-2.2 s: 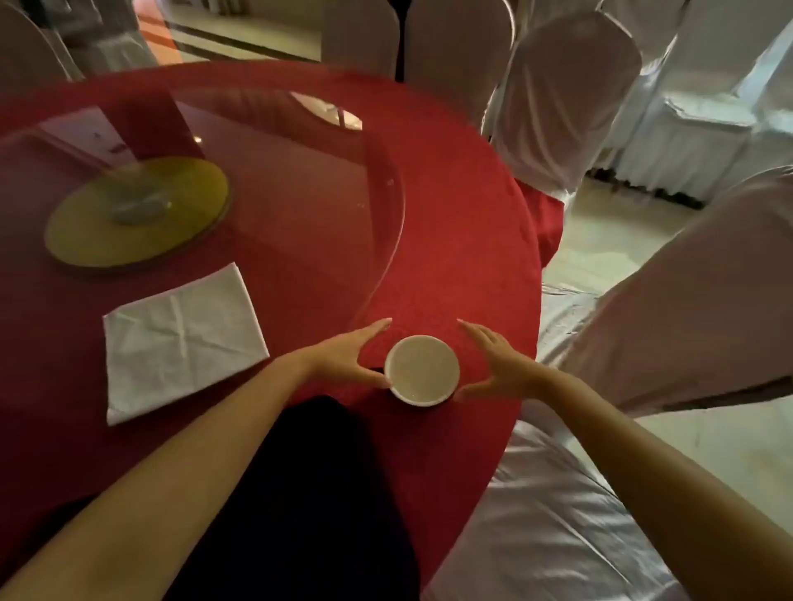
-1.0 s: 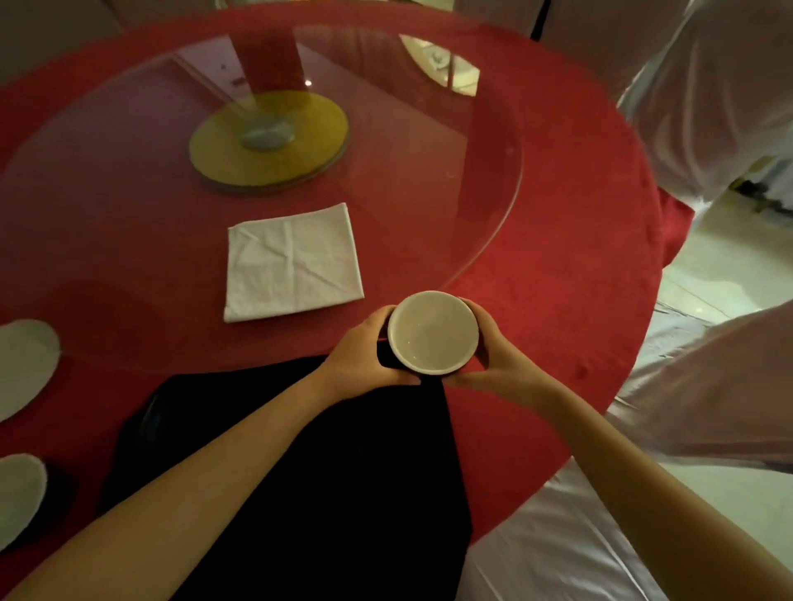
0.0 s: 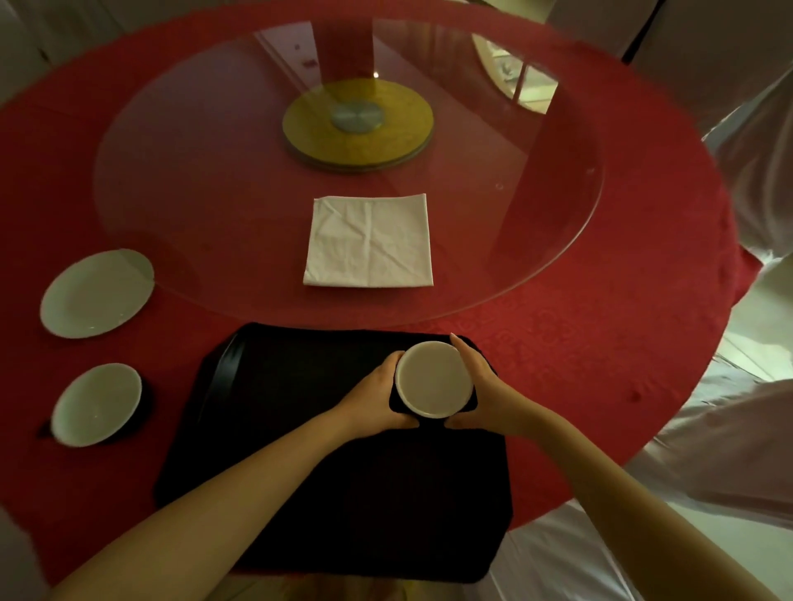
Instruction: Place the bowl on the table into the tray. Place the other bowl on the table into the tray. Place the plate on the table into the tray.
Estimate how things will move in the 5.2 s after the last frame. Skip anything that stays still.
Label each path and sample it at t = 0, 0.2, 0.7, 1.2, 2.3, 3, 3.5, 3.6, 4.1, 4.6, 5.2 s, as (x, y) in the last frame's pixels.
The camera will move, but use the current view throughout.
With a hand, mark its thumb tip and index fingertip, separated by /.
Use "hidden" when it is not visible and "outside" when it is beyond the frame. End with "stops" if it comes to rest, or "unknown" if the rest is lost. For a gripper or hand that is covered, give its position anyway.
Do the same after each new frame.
black bowl with white interior: (99, 404) (99, 404) (99, 404) (99, 404) (125, 390) (308, 373) stops
left hand: (424, 424)/(410, 350) (380, 411)/(372, 342) (182, 337)/(184, 306) (64, 393)/(85, 347) (103, 435)/(127, 347) (282, 412)/(315, 345) (264, 386)/(283, 318) (244, 352)/(257, 308) (102, 314)/(112, 300) (45, 322)/(52, 304) (55, 298)/(59, 266)
right hand: (443, 425)/(451, 333) (423, 388)/(433, 306) (241, 327)/(252, 271) (129, 408)/(123, 338) (143, 431)/(156, 346) (320, 419)/(338, 339) (300, 376)/(326, 315) (288, 358)/(314, 302) (181, 321)/(205, 278) (124, 323)/(152, 295) (126, 314)/(147, 284)

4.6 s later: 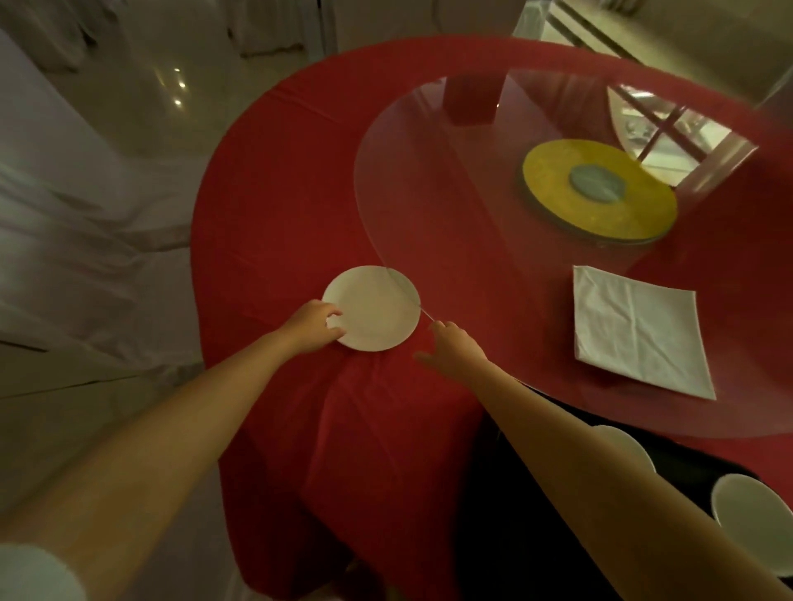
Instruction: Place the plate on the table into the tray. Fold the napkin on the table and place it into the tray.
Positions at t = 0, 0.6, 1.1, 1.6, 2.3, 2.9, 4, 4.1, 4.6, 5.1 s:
white round plate: (372, 307) (372, 308) (366, 320) (376, 346) (520, 483) (566, 589) (555, 559) stops
left hand: (343, 330)/(339, 310) (330, 301)/(333, 270) (319, 300)/(333, 276) (325, 332)/(341, 300) (464, 489)/(478, 418) outside/(527, 522) (536, 554)/(519, 495) (550, 537)/(530, 485) (641, 429)/(630, 395) (616, 374)/(616, 353)
right hand: (415, 353)/(432, 329) (397, 338)/(414, 311) (399, 346)/(410, 314) (417, 373)/(428, 331) (603, 541)/(610, 468) outside/(662, 576) outside/(667, 548) outside/(683, 540) (782, 497)/(772, 468) (714, 412)/(713, 414)

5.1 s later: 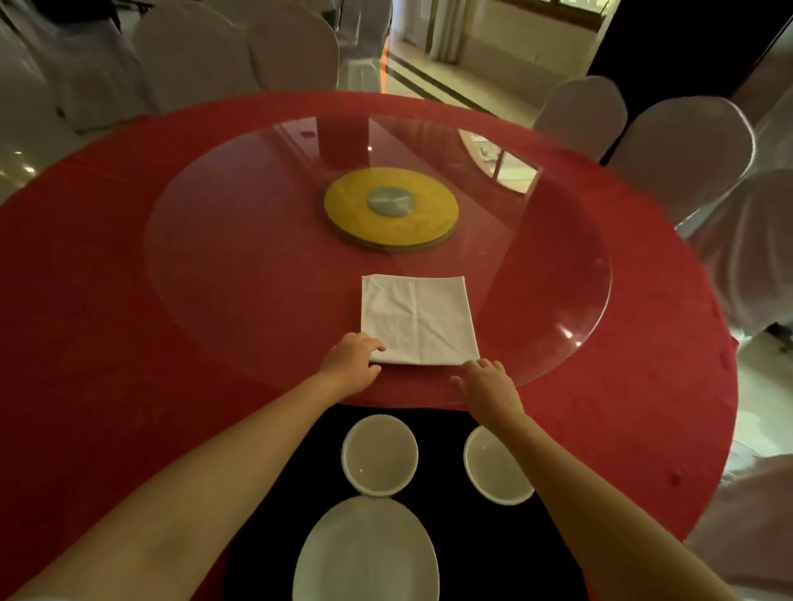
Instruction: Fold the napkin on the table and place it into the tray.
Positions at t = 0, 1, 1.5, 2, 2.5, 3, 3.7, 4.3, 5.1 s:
white cloth napkin: (418, 320) (411, 320) (387, 310) (385, 317) (383, 326) (383, 328) (382, 327) (405, 299) (431, 335)
left hand: (378, 364)/(382, 345) (386, 352)/(396, 333) (374, 270)/(381, 285) (362, 295)/(364, 287) (383, 304)/(397, 284) (380, 306)/(381, 286) (372, 286)/(369, 286) (412, 264)/(421, 251) (422, 357)/(426, 352)
right hand: (456, 374)/(465, 376) (467, 339)/(467, 342) (382, 337)/(379, 334) (367, 354)/(365, 358) (387, 353)/(395, 327) (389, 376)/(403, 340) (393, 370)/(405, 341) (430, 283)/(455, 244) (463, 363)/(458, 349)

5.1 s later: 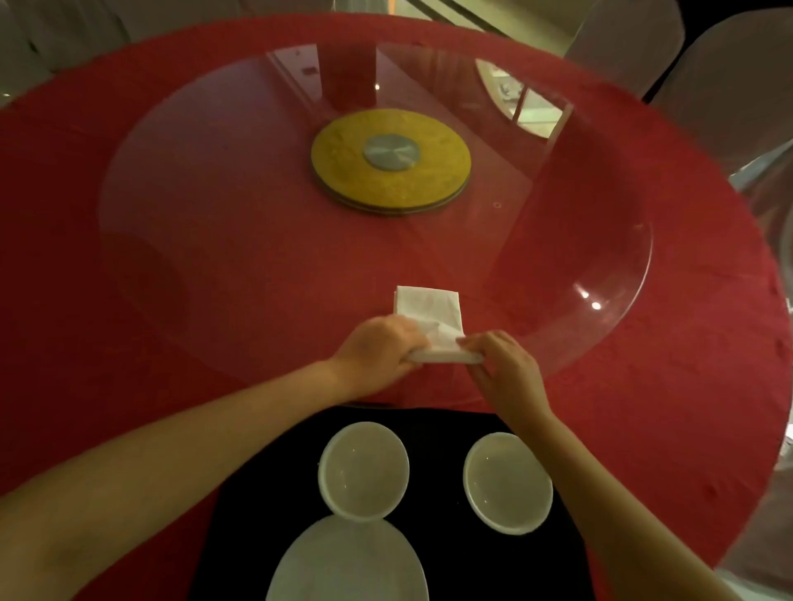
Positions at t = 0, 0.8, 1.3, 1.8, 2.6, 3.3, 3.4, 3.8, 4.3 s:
white cloth napkin: (430, 326) (427, 361) (426, 362) (430, 335) (420, 329) (422, 333) (424, 333) (459, 289) (457, 318)
left hand: (417, 357)/(422, 349) (444, 357)/(447, 317) (446, 373)/(460, 329) (410, 293)/(438, 319) (403, 303)/(396, 284) (432, 308)/(421, 292) (435, 308)/(422, 296) (447, 263)/(438, 274) (433, 258)/(429, 286)
right hand: (467, 362)/(461, 345) (460, 407)/(451, 394) (453, 396)/(450, 383) (455, 332)/(465, 342) (450, 304)/(455, 291) (440, 305)/(443, 280) (442, 307)/(446, 278) (496, 280)/(478, 295) (487, 274)/(493, 308)

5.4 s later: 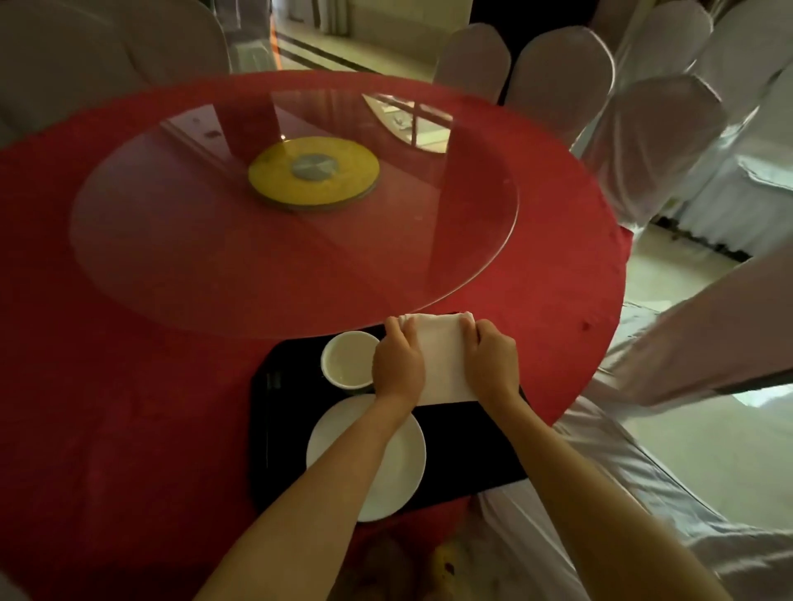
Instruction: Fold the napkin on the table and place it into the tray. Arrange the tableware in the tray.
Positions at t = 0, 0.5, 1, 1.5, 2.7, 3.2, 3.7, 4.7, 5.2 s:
white cloth napkin: (442, 358) (479, 424) (474, 424) (464, 426) (467, 435) stops
left hand: (407, 315)/(408, 330) (449, 382)/(451, 403) (459, 432)/(434, 401) (445, 435)/(441, 410) (407, 358)/(424, 329) (413, 359)/(408, 323) (456, 449)/(449, 409) (314, 477)/(309, 441) (301, 445)/(286, 411)
right hand: (469, 314)/(465, 345) (507, 379)/(507, 411) (506, 407)/(502, 392) (498, 429)/(490, 408) (450, 371)/(469, 329) (457, 362)/(485, 330) (465, 435)/(475, 392) (406, 442)/(404, 409) (391, 433)/(390, 396)

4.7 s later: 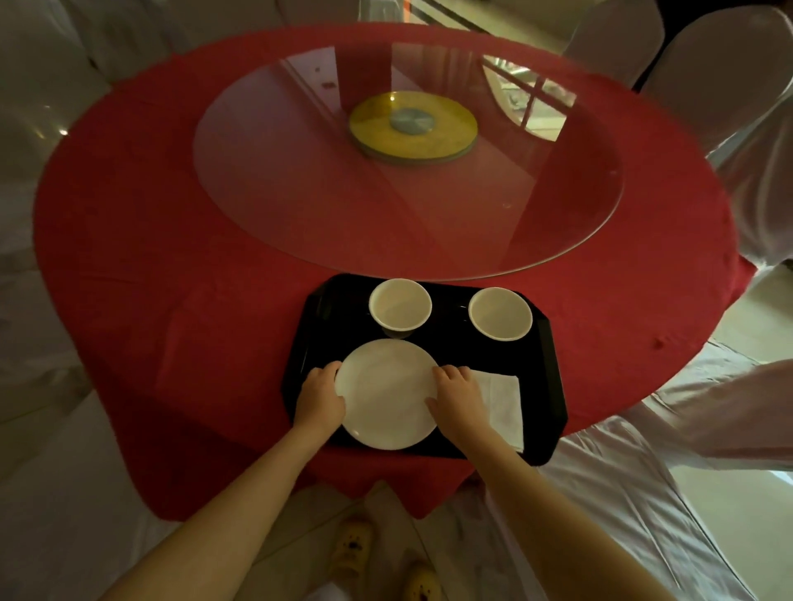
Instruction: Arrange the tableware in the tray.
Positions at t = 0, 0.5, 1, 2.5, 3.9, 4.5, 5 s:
black bowl with white interior: (400, 306) (400, 306) (398, 304) (382, 298) (386, 297) stops
left hand: (338, 395)/(342, 364) (335, 364)/(329, 332) (373, 316)/(376, 285) (330, 362)/(343, 344) (375, 324)/(351, 289) (378, 328)/(345, 284) (386, 382)/(375, 344)
right hand: (429, 393)/(436, 364) (417, 379)/(425, 348) (395, 329)/(413, 296) (419, 388)/(426, 358) (519, 336)/(514, 327) (522, 337)/(516, 335) (465, 388)/(489, 363)

